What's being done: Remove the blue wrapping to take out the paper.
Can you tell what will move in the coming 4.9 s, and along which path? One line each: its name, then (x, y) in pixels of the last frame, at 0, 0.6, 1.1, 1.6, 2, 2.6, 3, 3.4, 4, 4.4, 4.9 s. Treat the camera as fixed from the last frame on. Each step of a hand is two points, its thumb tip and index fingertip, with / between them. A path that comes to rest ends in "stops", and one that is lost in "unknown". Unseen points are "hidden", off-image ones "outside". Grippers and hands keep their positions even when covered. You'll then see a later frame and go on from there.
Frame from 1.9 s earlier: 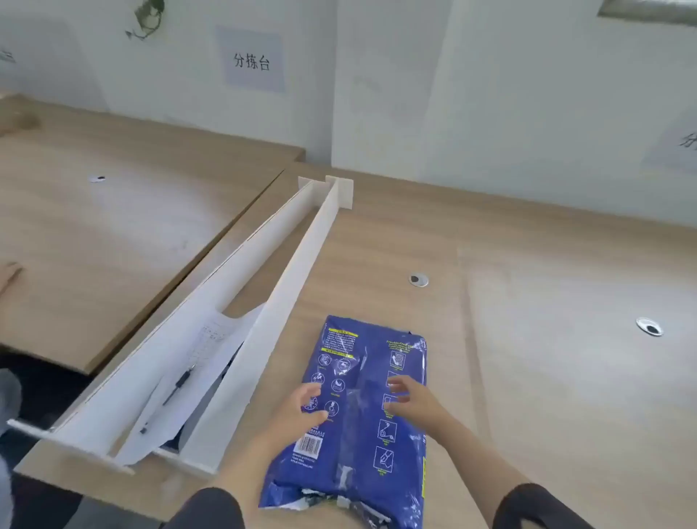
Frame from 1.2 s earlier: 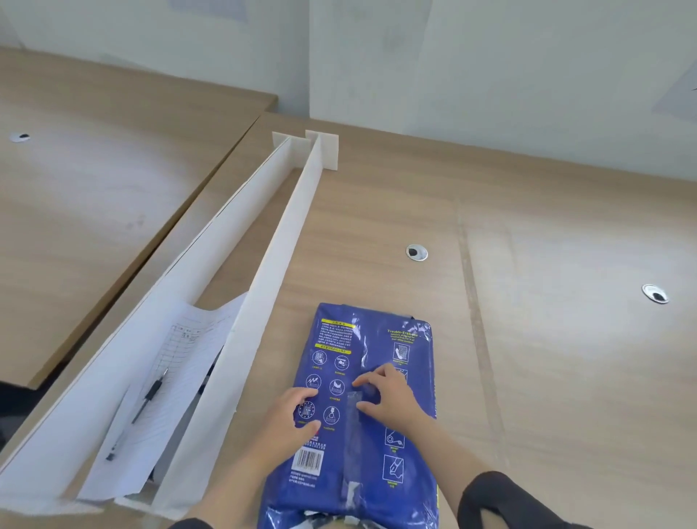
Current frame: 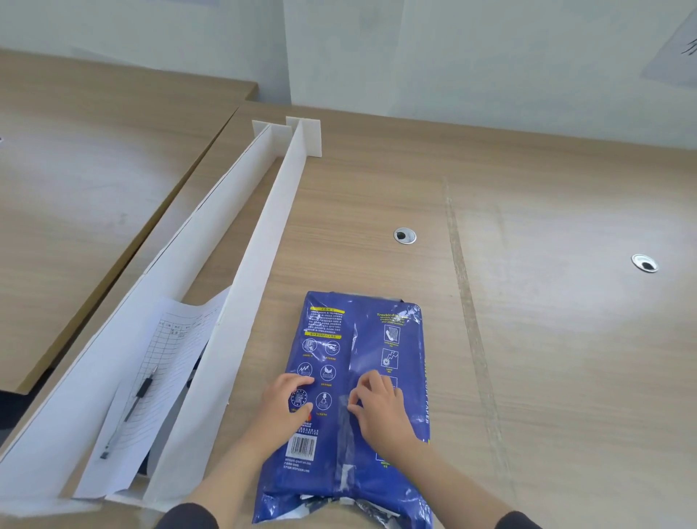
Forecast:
blue paper ream wrapper: (350, 404) (352, 398) (352, 394) (354, 387) (353, 387) (354, 387) (353, 391) (352, 396) (353, 399) (354, 394) (352, 379)
strip of clear tape: (345, 442) (349, 476) outside outside outside outside outside outside outside hidden hidden
left hand: (310, 401)/(313, 377) (312, 406)/(313, 383) (318, 402)/(319, 380) (322, 415)/(324, 393) (327, 474)/(330, 422) (328, 490)/(332, 421) (330, 511)/(339, 476) outside/(345, 524) outside/(343, 505) (363, 484)/(360, 446) (310, 437)/(322, 413)
right hand: (349, 398)/(352, 397) (357, 520)/(356, 523) outside outside (351, 493)/(352, 445) (337, 455)/(351, 445) (340, 460)/(351, 458) (339, 448)/(352, 458) (392, 451)/(380, 439) (445, 424)/(425, 417) (412, 422)/(419, 401)

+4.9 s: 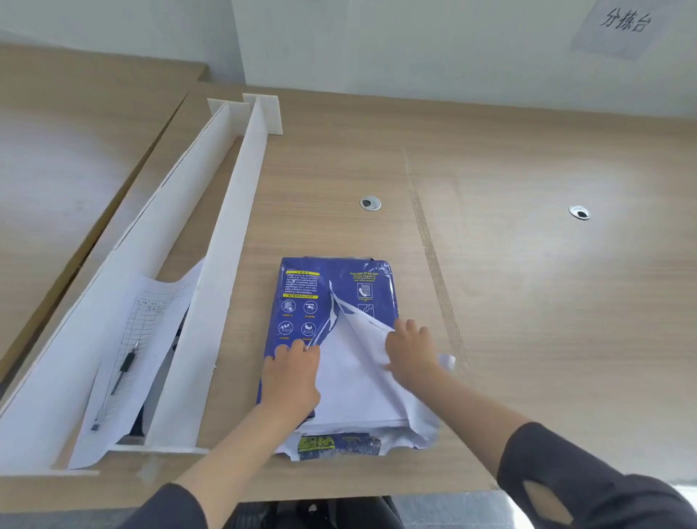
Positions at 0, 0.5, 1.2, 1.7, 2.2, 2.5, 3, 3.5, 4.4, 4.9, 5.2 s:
blue paper ream wrapper: (332, 333) (335, 318) (336, 313) stops
stack of white paper sheets: (348, 376) (348, 376) (348, 376) (338, 360) (337, 358) (338, 358) (337, 363) (332, 365) (373, 330) (517, 247) outside
left hand: (298, 378)/(308, 358) (268, 354)/(286, 340) (303, 402)/(307, 387) (315, 419)/(325, 378) (308, 464)/(310, 414) (312, 427)/(318, 396) (314, 411)/(320, 387) (303, 367)/(314, 375) (296, 281)/(324, 291) (423, 200)/(419, 170) (679, 227)/outside
right hand: (389, 358)/(394, 341) (357, 391)/(335, 368) (363, 421)/(339, 375) (361, 415)/(341, 373) (381, 440)/(357, 409) (372, 407)/(361, 394) (354, 413)/(349, 385) (371, 397)/(344, 379) (433, 204)/(384, 211) (578, 314)/(542, 289) outside

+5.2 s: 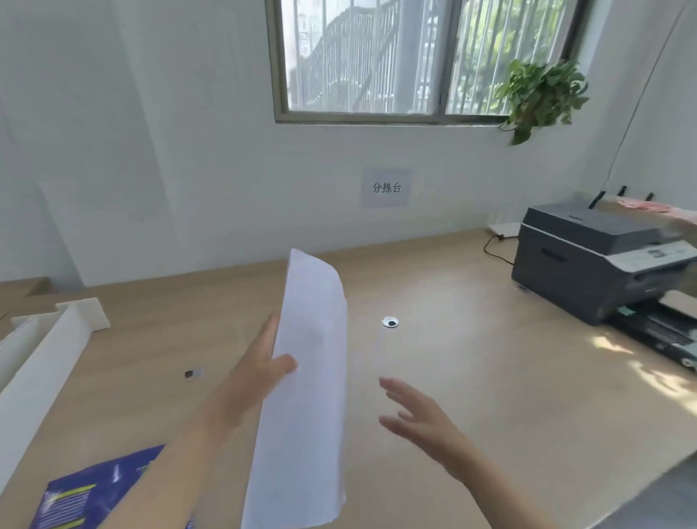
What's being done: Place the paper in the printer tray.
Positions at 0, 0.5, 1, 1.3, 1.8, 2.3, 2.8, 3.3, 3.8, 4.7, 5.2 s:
stack of white paper sheets: (303, 393) (523, 360) (618, 319) (643, 313) (652, 314) (642, 314) (652, 295) (661, 298) (689, 329) (695, 336) (687, 341)
left hand: (291, 363)/(309, 318) (498, 341)/(502, 303) (579, 319)/(580, 310) (600, 316)/(607, 298) (625, 318)/(627, 303) (620, 321)/(618, 306) (619, 270)/(631, 264) (589, 265)/(596, 263) (633, 310)/(632, 313) (657, 333)/(645, 329) (660, 332)/(651, 327)
right hand: (375, 420)/(373, 380) (576, 367)/(566, 355) (674, 328)/(666, 314) (682, 313)/(677, 306) (668, 304)/(668, 298) (658, 309)/(653, 301) (654, 294)/(644, 288) (680, 287)/(671, 279) outside outside/(684, 317) (695, 329)/(674, 316)

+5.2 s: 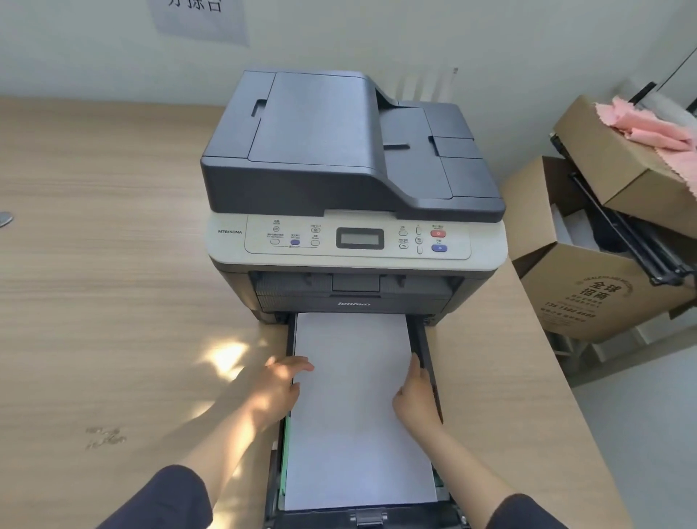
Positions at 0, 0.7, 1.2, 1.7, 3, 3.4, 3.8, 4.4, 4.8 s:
stack of white paper sheets: (355, 406) (358, 405) (358, 405) (358, 405) (358, 405) (358, 405) (358, 405) (356, 390) (355, 355)
black printer paper tray: (357, 425) (357, 425) (357, 425) (357, 425) (362, 433) (361, 433) (362, 434) (358, 417) (356, 382)
left hand: (293, 377)/(313, 360) (287, 390)/(301, 359) (286, 449)/(299, 385) (293, 450)/(296, 396) (284, 441)/(282, 467) (283, 435)/(287, 460) (333, 505)/(335, 496) outside/(353, 484) (330, 429)/(345, 401)
right hand: (407, 390)/(414, 352) (431, 386)/(425, 376) (419, 428)/(412, 426) (430, 428)/(454, 455) (431, 424)/(440, 449) (437, 434)/(442, 451) outside (402, 516)/(392, 493) (394, 435)/(385, 413)

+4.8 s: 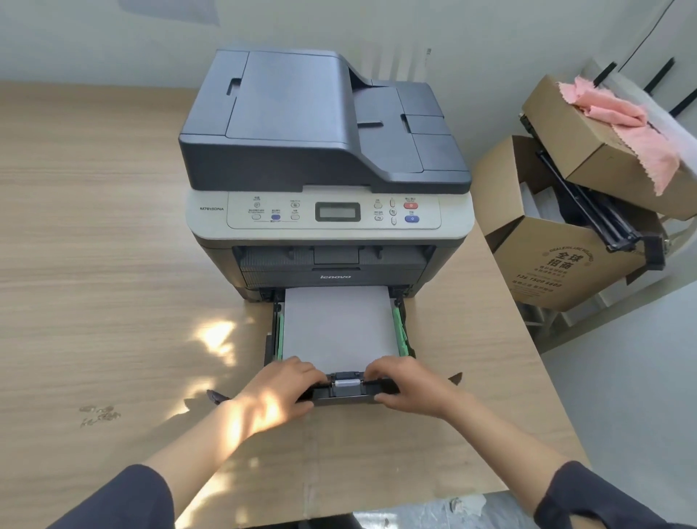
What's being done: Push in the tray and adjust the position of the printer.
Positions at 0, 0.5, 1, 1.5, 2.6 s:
stack of white paper sheets: (339, 327) (340, 303) hidden hidden hidden
black printer paper tray: (340, 351) (338, 317) (337, 300) stops
left hand: (316, 393)/(330, 368) (295, 354)/(310, 290) (293, 293)/(271, 268) (265, 286)/(227, 288) (269, 295)/(230, 280)
right hand: (376, 394)/(367, 376) (367, 349)/(369, 284) (370, 319)/(396, 263) (390, 318)/(429, 286) (389, 295)/(431, 269)

